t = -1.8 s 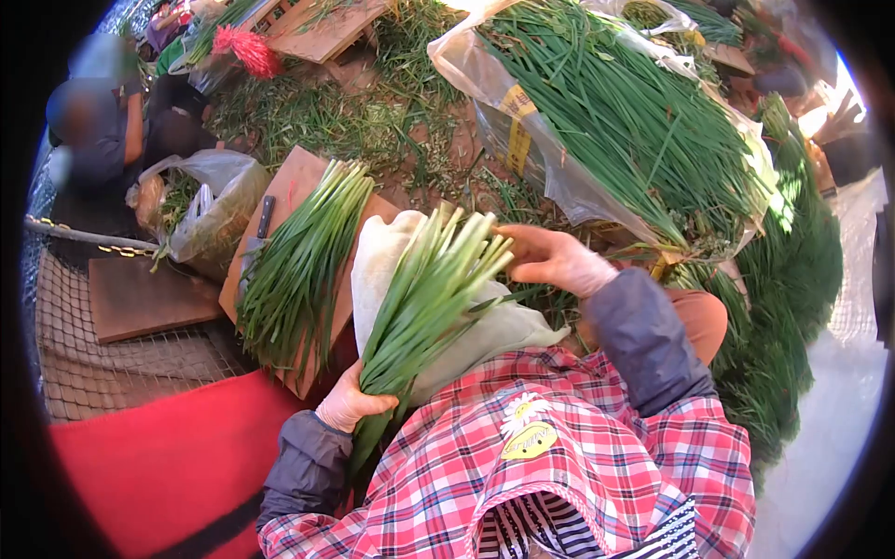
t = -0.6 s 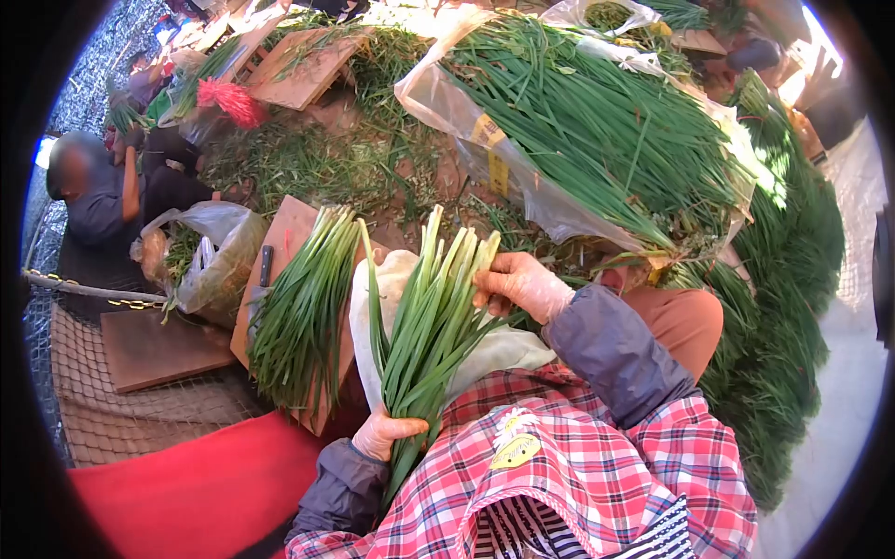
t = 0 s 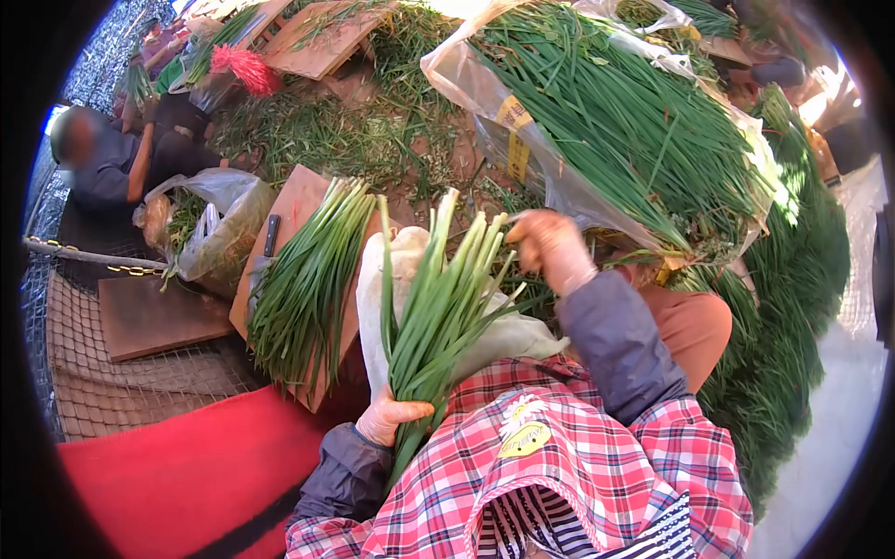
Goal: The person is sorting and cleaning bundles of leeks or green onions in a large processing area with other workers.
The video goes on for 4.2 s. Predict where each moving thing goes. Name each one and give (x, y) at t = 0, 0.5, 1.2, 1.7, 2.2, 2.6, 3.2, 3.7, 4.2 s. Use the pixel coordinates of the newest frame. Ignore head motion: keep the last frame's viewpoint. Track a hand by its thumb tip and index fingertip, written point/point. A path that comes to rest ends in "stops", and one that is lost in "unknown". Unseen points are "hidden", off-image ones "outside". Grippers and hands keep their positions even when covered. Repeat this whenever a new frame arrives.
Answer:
bunch of green chives with pale stems: (434, 321) (423, 262) (542, 192) (493, 305) (489, 323) (495, 329) (496, 325) (488, 324) (481, 318)
left hand: (429, 411)/(439, 381) (421, 351)/(410, 297) (431, 350)/(426, 249) (403, 250)/(431, 230) (416, 262)/(443, 218) (439, 266)/(445, 229) (444, 275)/(469, 229) (420, 279)/(426, 226) (397, 278)/(402, 224)
right hand: (523, 217)/(516, 237) (517, 305)/(463, 267) (543, 214)/(508, 202) (504, 290)/(487, 273) (479, 260)/(452, 214) (443, 241)/(443, 232) (431, 190)/(428, 186) (474, 290)/(466, 263) (496, 276)/(471, 252)

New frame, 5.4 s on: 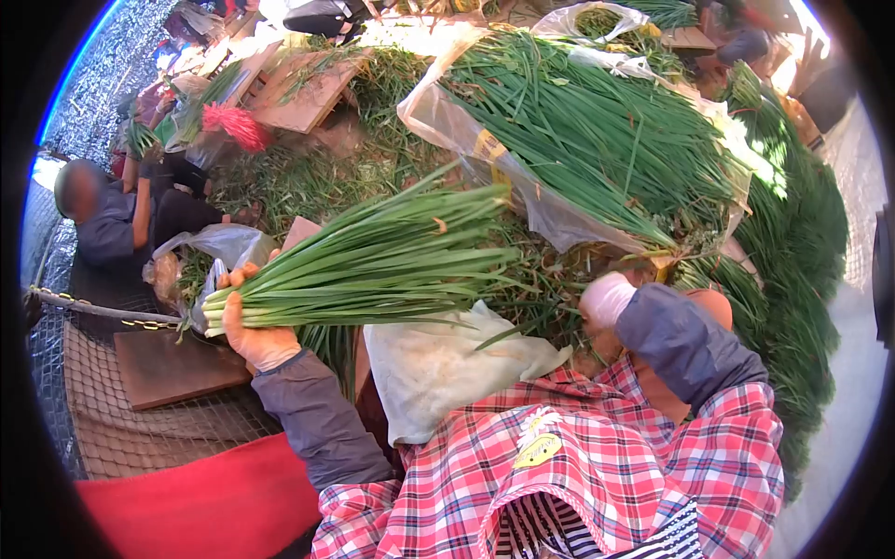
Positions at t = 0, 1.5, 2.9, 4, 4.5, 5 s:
bunch of green chives with pale stems: (361, 268) (367, 291) (384, 285) (378, 269) (379, 276) (378, 286)
left hand: (235, 299)/(227, 276) (222, 335)/(216, 303) (239, 327)/(240, 308) (236, 332)/(241, 315) (233, 337)/(238, 314) (229, 337)/(236, 307)
right hand: (584, 318)/(588, 303) (460, 228)/(460, 212) (509, 253)/(504, 248) (536, 196)/(528, 201) (491, 235)/(482, 209) (484, 233)/(478, 226)

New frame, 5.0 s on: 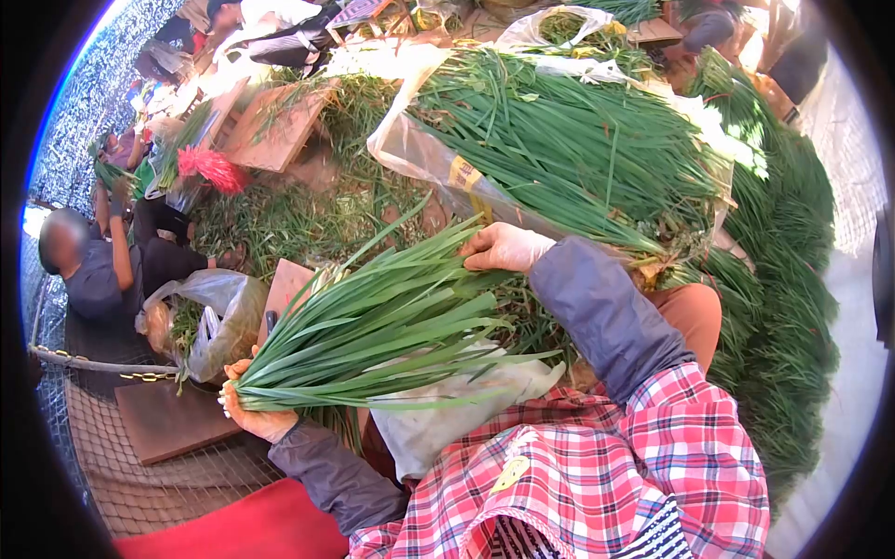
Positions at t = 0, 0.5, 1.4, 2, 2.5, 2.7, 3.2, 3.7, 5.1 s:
bunch of green chives with pale stems: (366, 328) (368, 332) (319, 264) (351, 267) (363, 256) (362, 256) (342, 235) (329, 259) (370, 248)
left hand: (227, 393)/(230, 363) (222, 388)/(228, 361) (207, 330)/(211, 319) (240, 292)/(236, 283) (237, 297)/(237, 289) (232, 292)/(232, 283) (210, 305)/(213, 292) (205, 313)/(205, 304) (362, 311)/(371, 284)
right hand: (465, 267)/(459, 259) (477, 283)/(477, 279) (532, 312)/(522, 307) (383, 302)/(391, 283) (475, 303)/(462, 267) (465, 317)/(459, 298) (539, 322)/(542, 326) (492, 386)/(485, 384) (398, 293)/(388, 290)

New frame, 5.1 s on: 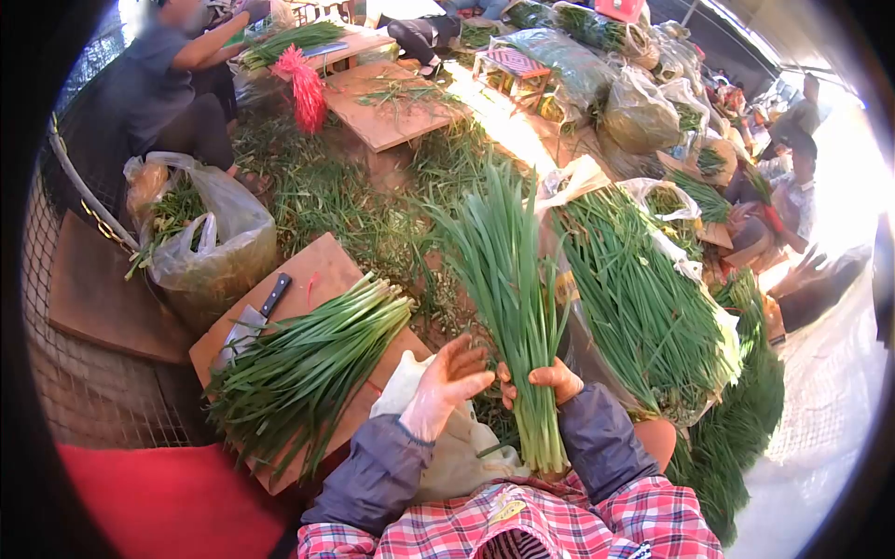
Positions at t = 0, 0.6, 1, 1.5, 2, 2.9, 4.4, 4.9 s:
bunch of green chives with pale stems: (520, 321) (518, 354) (521, 347) (532, 351) (526, 337) (268, 360) (339, 336) (328, 358)
left hand: (484, 372)/(473, 343) (527, 391)/(541, 369) (548, 395)/(558, 351) (559, 406)/(570, 366) (555, 405)/(564, 371) (282, 353)/(280, 330) (366, 352)/(344, 291) (614, 385)/(597, 390)
right hand: (538, 377)/(505, 363) (564, 417)/(527, 396) (559, 413)/(524, 417) (602, 241)/(596, 215) (581, 213)/(574, 222) (355, 334)/(308, 295) (664, 394)/(672, 375) (626, 403)/(642, 376)

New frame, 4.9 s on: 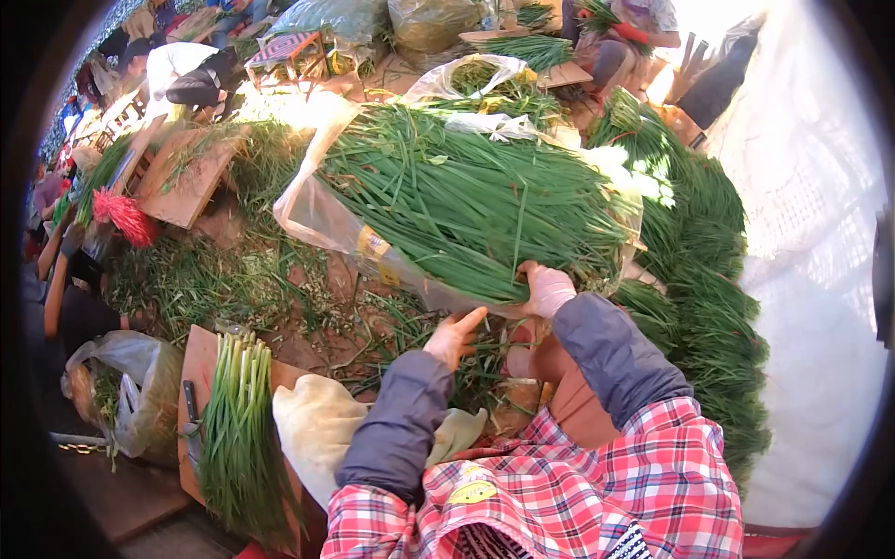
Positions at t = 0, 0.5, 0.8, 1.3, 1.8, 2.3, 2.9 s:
bunch of green chives with withered leaves: (468, 266) (455, 255) (503, 159) (458, 199) (282, 312) (257, 321) (467, 259)
left hand: (482, 308)/(480, 315) (506, 301)/(509, 288) (477, 308)/(476, 301) (444, 267)/(436, 227) (183, 298)/(184, 266) (340, 329)/(319, 308) (429, 419)/(428, 392)
right hand: (521, 312)/(525, 271) (533, 307)/(522, 279) (578, 251)/(555, 225) (553, 303)/(523, 272) (525, 328)/(505, 312) (430, 386)/(405, 297) (442, 227)/(444, 205)

